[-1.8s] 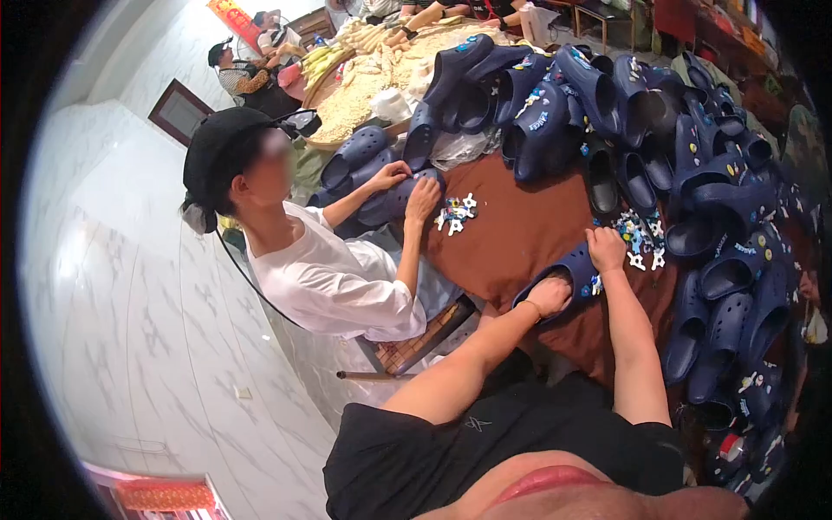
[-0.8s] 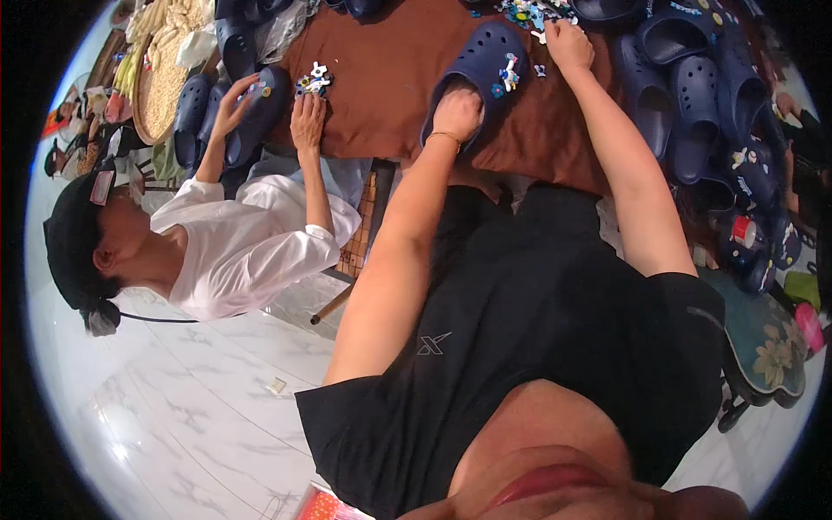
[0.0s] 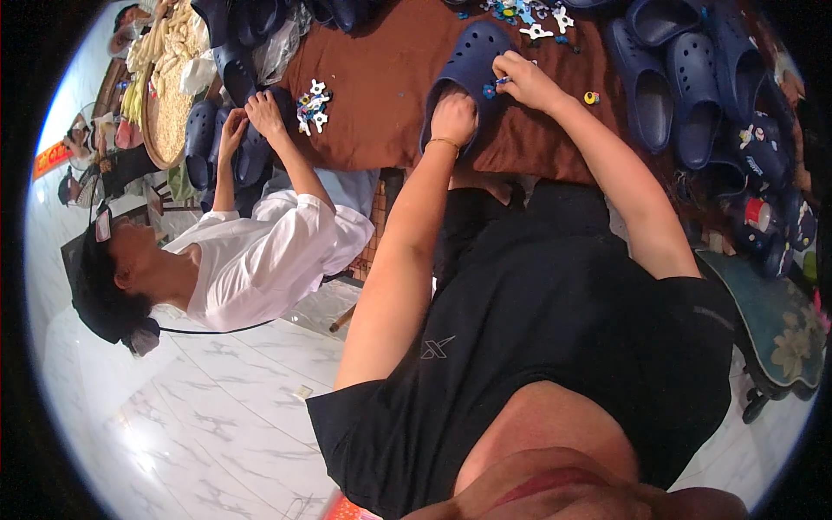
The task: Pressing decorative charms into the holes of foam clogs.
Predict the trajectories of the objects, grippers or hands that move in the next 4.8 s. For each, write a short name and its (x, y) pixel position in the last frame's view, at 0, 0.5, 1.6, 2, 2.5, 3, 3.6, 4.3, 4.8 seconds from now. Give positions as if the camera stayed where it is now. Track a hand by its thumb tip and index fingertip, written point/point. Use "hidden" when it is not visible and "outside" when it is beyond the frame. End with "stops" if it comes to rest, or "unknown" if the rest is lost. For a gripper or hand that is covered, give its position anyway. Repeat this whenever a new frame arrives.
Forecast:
navy foam clog: (468, 75) (470, 76) (472, 78) (473, 75) (471, 77) (481, 88) (477, 75) stops
round yellow charm: (591, 97) (591, 97) (581, 81) (576, 75) hidden hidden (495, 37) stops
white astronaut charm: (502, 81) (505, 93) (586, 76) stops
left hand: (471, 110)/(469, 111) (472, 110)/(469, 110) (470, 110)/(465, 111) (471, 113)/(469, 110) (474, 109)/(470, 108) (494, 115)/(487, 114) (479, 105)/(473, 107) stops
right hand: (499, 93)/(505, 74) (497, 98)/(495, 87) (586, 95)/(593, 68) (577, 80)/(581, 73) (497, 39)/(488, 33) (499, 62)/(480, 42) (570, 33)/(566, 26) (540, 24)/(542, 26) (504, 79)/(501, 78)

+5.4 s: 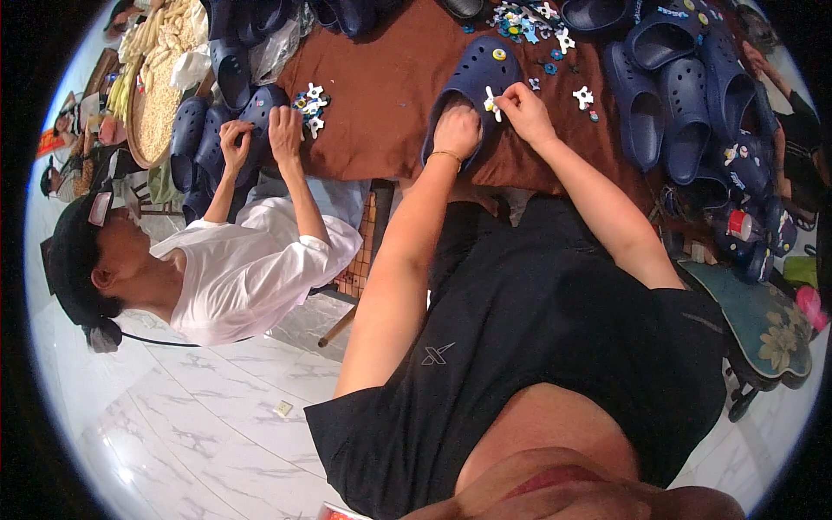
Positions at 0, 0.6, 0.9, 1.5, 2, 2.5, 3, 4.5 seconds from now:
navy foam clog: (474, 91) (477, 90) (477, 95) (472, 108) (472, 107) (473, 106) (477, 88) (474, 96)
blue flower charm: (550, 68) (550, 68) (513, 69) (454, 76) (456, 75) (449, 75) (429, 91) (429, 91)
left hand: (475, 123)/(472, 124) (477, 123)/(473, 123) (479, 124)/(476, 125) (486, 126)/(479, 127) (493, 126)/(482, 126) (482, 126)/(473, 126) (474, 124)/(470, 122) (478, 137)/(482, 124)
right hand: (498, 102)/(506, 101) (525, 80)/(532, 78) (546, 70)/(558, 63) (460, 75)/(463, 70) (464, 82)/(473, 75) (468, 67)/(469, 63) (580, 66)/(576, 65) (577, 94)/(575, 81)

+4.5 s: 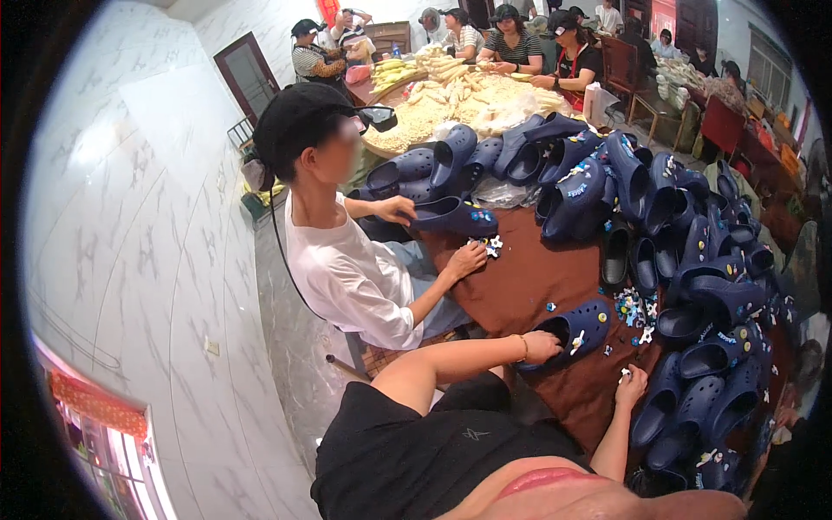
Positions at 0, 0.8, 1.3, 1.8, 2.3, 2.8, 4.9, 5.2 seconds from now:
left hand: (550, 358)/(559, 353) (478, 406)/(472, 391) (567, 358)/(585, 340) (566, 29)/(647, 32) (524, 7)/(604, 4) (528, 26)/(617, 26) (441, 412)/(477, 422) (437, 409)/(480, 421)
right hand: (628, 378)/(633, 368) (629, 378)/(633, 373) (627, 376)/(632, 371) (629, 379)/(635, 374) (627, 377)/(633, 371) (711, 355)/(711, 350) (527, 480)/(532, 472) (514, 490)/(515, 480)

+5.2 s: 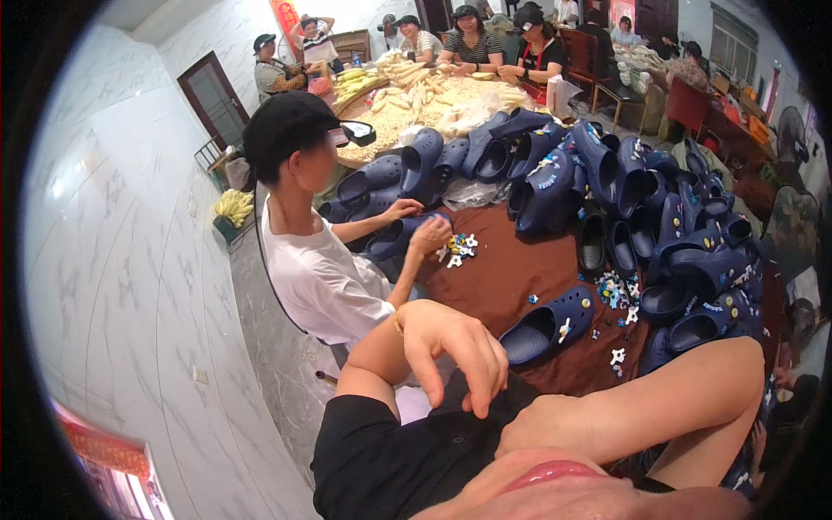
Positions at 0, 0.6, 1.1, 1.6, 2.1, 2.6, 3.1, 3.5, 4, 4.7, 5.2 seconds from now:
small blue-white lettering charm: hidden hidden (599, 326) (599, 326) hidden hidden hidden hidden hidden (560, 298) (560, 298)
left hand: (435, 408)/(479, 413) (556, 302)/(559, 285) (552, 337)/(560, 327) (555, 331)/(563, 320) (534, 341)/(538, 334) (537, 342)/(538, 336) (542, 342)/(538, 339) (545, 344)/(539, 341) (548, 347)/(543, 343) stops
right hand: (526, 477)/(524, 468) (567, 313)/(573, 298) unknown

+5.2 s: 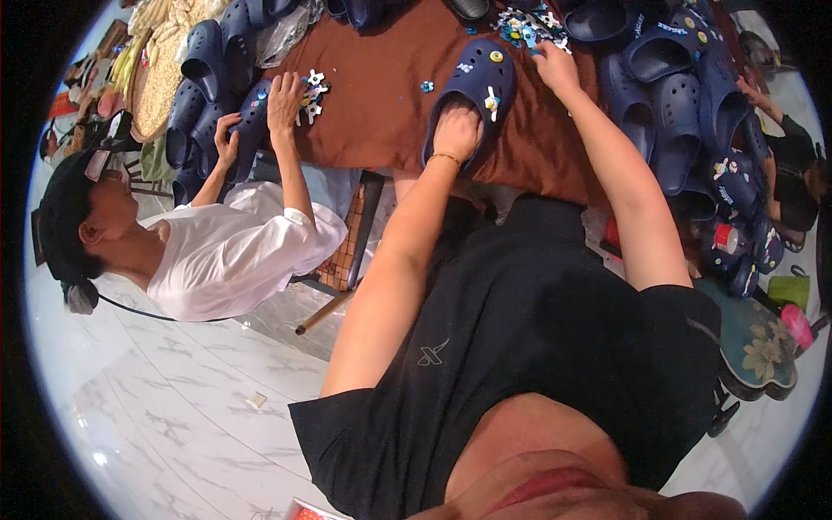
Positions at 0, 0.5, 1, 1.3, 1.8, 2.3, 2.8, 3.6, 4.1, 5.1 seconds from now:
round blue charm: (536, 51) (481, 52) (478, 53) (475, 53) (478, 50) (476, 55) (477, 56) (482, 56) (479, 55) (476, 49)
small pale charm: hidden hidden hidden hidden hidden (513, 85) (509, 88) (502, 93) (501, 93) (494, 87)
right hand: (534, 57)/(538, 49) (488, 55)/(485, 50) (492, 63)/(481, 55) (553, 65)/(545, 56) (571, 78)/(579, 72) (518, 79)/(512, 81) (505, 89)/(506, 86) (507, 92)/(513, 92) (507, 94)/(521, 90) (487, 133)/(495, 126)

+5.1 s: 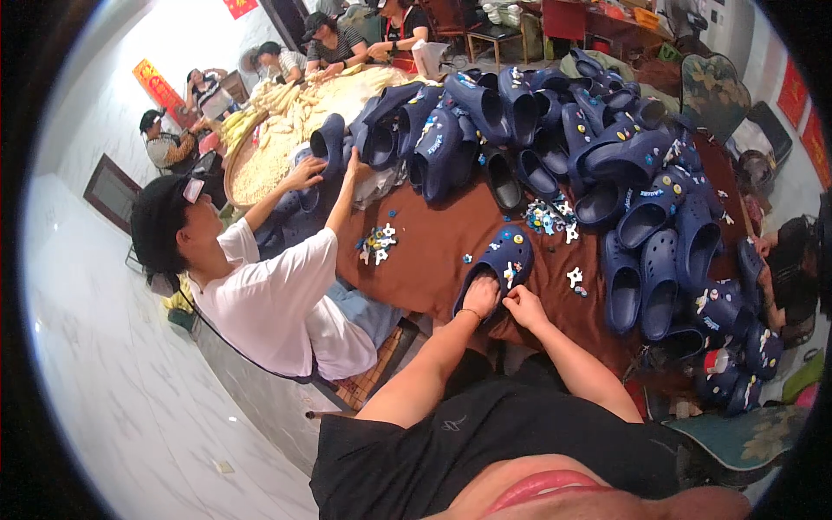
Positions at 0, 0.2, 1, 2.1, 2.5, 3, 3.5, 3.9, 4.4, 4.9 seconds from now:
right hand: (505, 302)/(513, 298) (495, 307)/(508, 301) (497, 301)/(510, 296) (506, 302)/(528, 293) (505, 303)/(525, 295) (487, 354)/(465, 355) (550, 389)/(530, 383) (504, 370)/(503, 360) (482, 369)/(452, 351) (646, 165)/(560, 122)

